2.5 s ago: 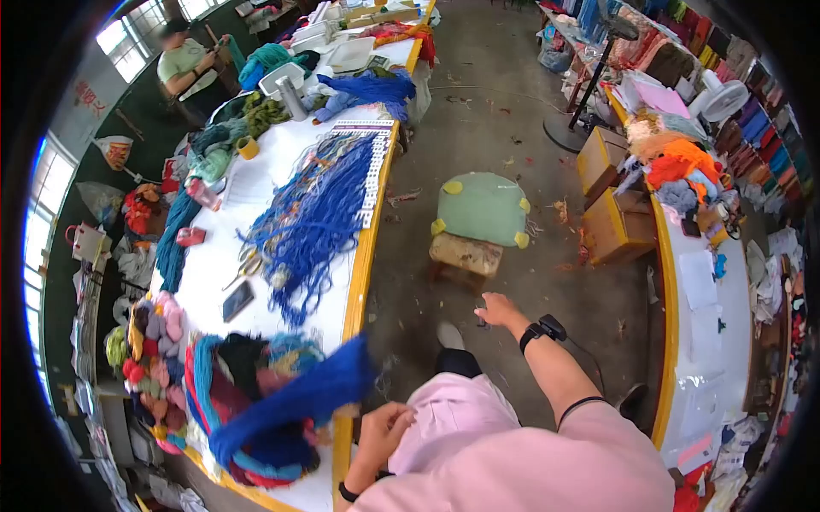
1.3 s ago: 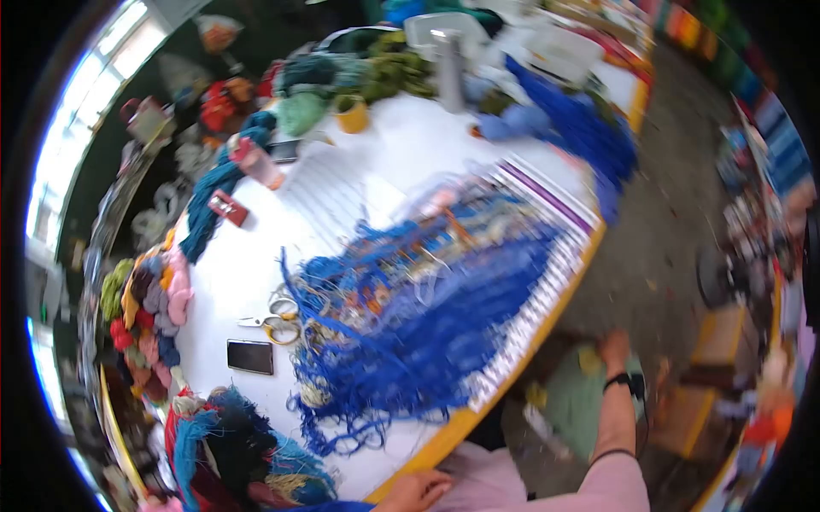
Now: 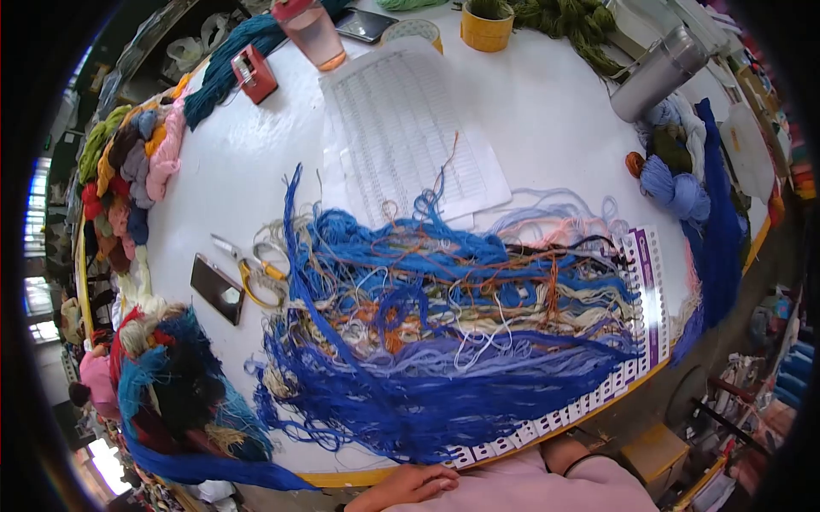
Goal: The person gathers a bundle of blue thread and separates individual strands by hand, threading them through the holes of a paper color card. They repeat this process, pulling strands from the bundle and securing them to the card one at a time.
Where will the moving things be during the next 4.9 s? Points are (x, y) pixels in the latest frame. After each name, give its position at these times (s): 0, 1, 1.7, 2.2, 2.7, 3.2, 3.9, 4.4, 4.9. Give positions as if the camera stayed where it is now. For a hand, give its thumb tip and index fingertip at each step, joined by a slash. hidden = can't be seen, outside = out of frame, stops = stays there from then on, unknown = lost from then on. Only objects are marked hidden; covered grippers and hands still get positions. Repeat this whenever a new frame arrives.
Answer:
large royal blue thread bundle: (192, 468) (200, 493) (193, 508) outside hidden outside outside outside outside
left hand: (449, 484)/(458, 476) (194, 500)/(188, 498) (159, 501)/(157, 492) outside unknown
right hand: (544, 421)/(549, 416) (498, 507)/(488, 496) outside/(440, 504) outside outside outside outside outside (409, 488)/(394, 484)

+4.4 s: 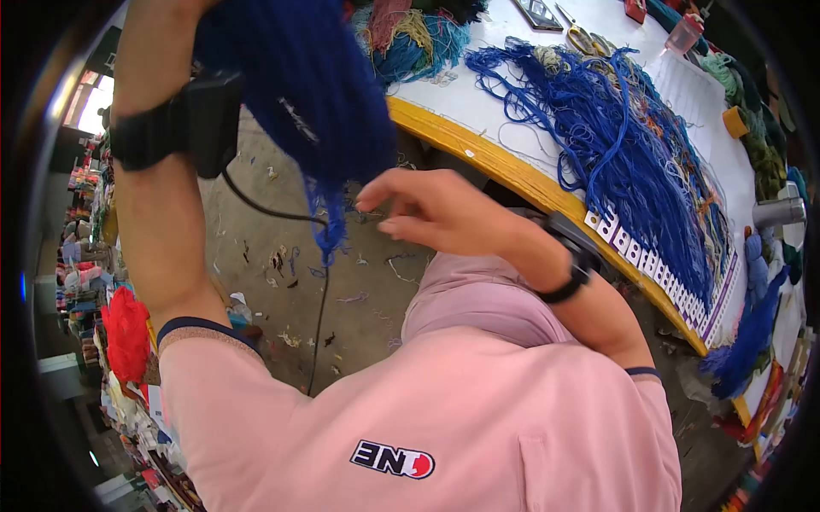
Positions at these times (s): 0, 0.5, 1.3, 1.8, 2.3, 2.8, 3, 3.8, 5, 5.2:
large royal blue thread bundle: (301, 77) (317, 82) (342, 20) (565, 0) (556, 85) (560, 103) (561, 100) (566, 106) (569, 116) (569, 119)
right hand: (394, 235)/(375, 203) (461, 250)/(453, 231) (622, 245)/(618, 236) (666, 220)/(660, 219) (653, 178)/(647, 179) (626, 183)/(628, 186) (628, 181)/(629, 185) (629, 180)/(630, 183) (643, 196)/(636, 199) (642, 200)/(637, 201)

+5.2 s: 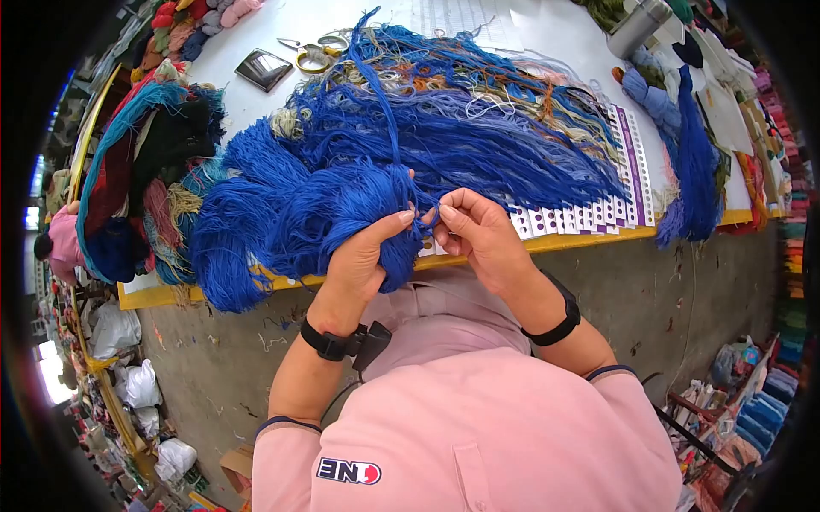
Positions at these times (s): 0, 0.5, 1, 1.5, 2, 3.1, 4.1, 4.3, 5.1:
large royal blue thread bundle: (307, 218) (312, 214) (313, 215) (312, 215) (314, 213) (315, 213) (287, 210) (261, 209) (158, 223)
separated blue thread strand: hidden hidden hidden hidden hidden hidden (405, 201) (402, 200) (606, 182)
left hand: (411, 214)/(408, 178) (411, 219)/(408, 183) (416, 213)/(419, 208) (417, 214)/(417, 206) (413, 213)/(415, 205) (418, 220)/(418, 207) (305, 191)/(318, 182) (213, 170)/(223, 160) (97, 234)/(87, 194)
right hand: (444, 206)/(440, 213) (448, 204)/(444, 204) (437, 214)/(431, 217) (438, 211)/(433, 215) (436, 213)/(432, 221) (422, 208)/(423, 208) (452, 210)/(450, 216) (473, 210)/(473, 213) (700, 137)/(695, 124)

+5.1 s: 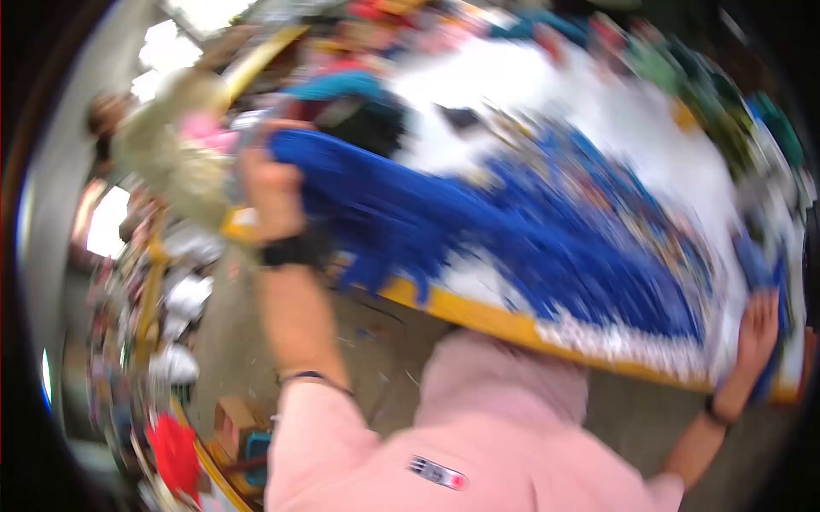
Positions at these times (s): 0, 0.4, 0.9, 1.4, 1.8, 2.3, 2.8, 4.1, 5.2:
large royal blue thread bundle: (359, 198) (420, 215) (499, 265) (508, 269) (506, 265) (511, 265) (524, 273) (504, 253) (501, 250)
separated blue thread strand: (691, 323) (733, 335) (671, 332) (671, 335) (667, 334) (663, 334) (667, 336) hidden hidden
left hand: (293, 168)/(298, 130) (390, 117)/(391, 111) (580, 322)/(577, 329) (579, 327)/(578, 328) (574, 313)/(571, 314) (574, 313)/(574, 319) (582, 333)/(583, 329) (557, 286)/(567, 282) (555, 302)/(567, 289)
right hand: (772, 301)/(772, 288) (760, 321)/(756, 310) (595, 325)/(596, 326) (595, 331)/(597, 330) (596, 328)/(596, 324) (588, 338)/(593, 328) (595, 331)/(597, 340) (561, 302)/(560, 305) (576, 304)/(568, 310)

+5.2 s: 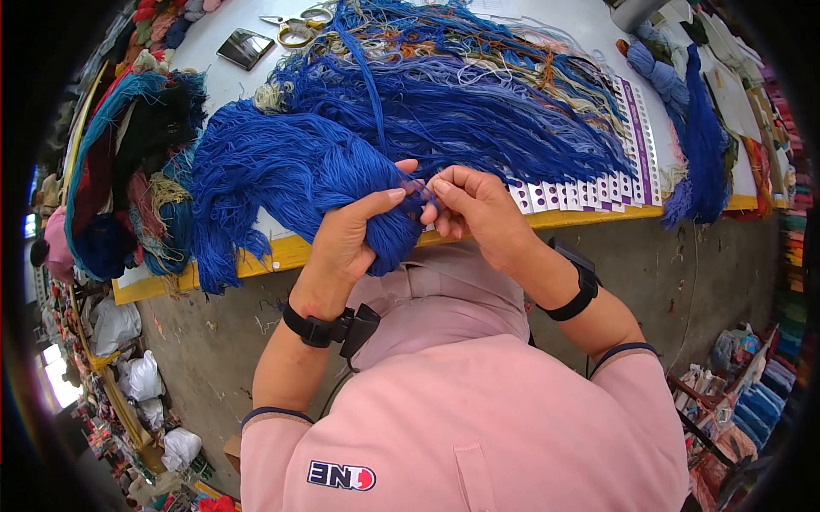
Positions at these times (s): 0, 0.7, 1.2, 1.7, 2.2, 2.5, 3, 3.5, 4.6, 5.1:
large royal blue thread bundle: (301, 166) (302, 167) (303, 166) (266, 184) (257, 163) (342, 158) (346, 160) (344, 164) (256, 162) (339, 153)
separated blue thread strand: hidden hidden (416, 173) (427, 149) (627, 167) (601, 186) (607, 184) (599, 185) hidden hidden
left hand: (401, 194)/(415, 170) (399, 189)/(404, 165) (396, 189)/(401, 165) (178, 163)/(191, 118) (262, 110)/(256, 123) (472, 197)/(476, 201) (481, 209)/(479, 211) (466, 202)/(464, 201) (255, 119)/(274, 121) (421, 164)/(442, 156)
right hand: (435, 183)/(428, 195) (410, 192)/(408, 191) (427, 184)/(423, 186) (553, 141)/(536, 148) (657, 152)/(646, 137) (506, 192)/(503, 189) (500, 198)/(502, 197) (497, 198)/(499, 195) (495, 203)/(494, 202) (452, 181)/(450, 187)

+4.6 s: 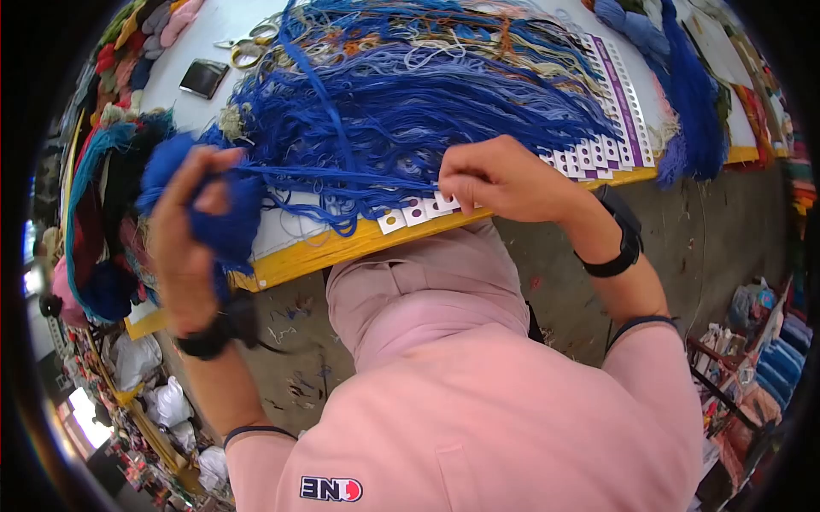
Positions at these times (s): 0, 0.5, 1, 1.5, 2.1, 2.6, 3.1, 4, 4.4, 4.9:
large royal blue thread bundle: (211, 198) (286, 172) (281, 170) (281, 173) (277, 175) (277, 176) (263, 194) (314, 162) (318, 172) (316, 171)
separated blue thread strand: hidden hidden hidden hidden hidden hidden (375, 175) (576, 150) stops
left hand: (202, 159)/(221, 155) (367, 167)/(393, 153) (383, 192)/(391, 162) (386, 196)/(392, 164) (383, 200)/(392, 164) (389, 200)/(393, 164) (274, 181)/(285, 132) (441, 168)/(450, 178) (473, 192)/(471, 191) (465, 189)/(467, 191)
right hand: (454, 193)/(454, 192) (404, 178)/(404, 184) (417, 173)/(417, 181) (403, 197)/(401, 198) (407, 191)/(408, 196) (406, 195)/(406, 197) (419, 195)/(422, 199) (484, 171)/(485, 169) (481, 170)/(484, 172) (478, 179)/(477, 178)

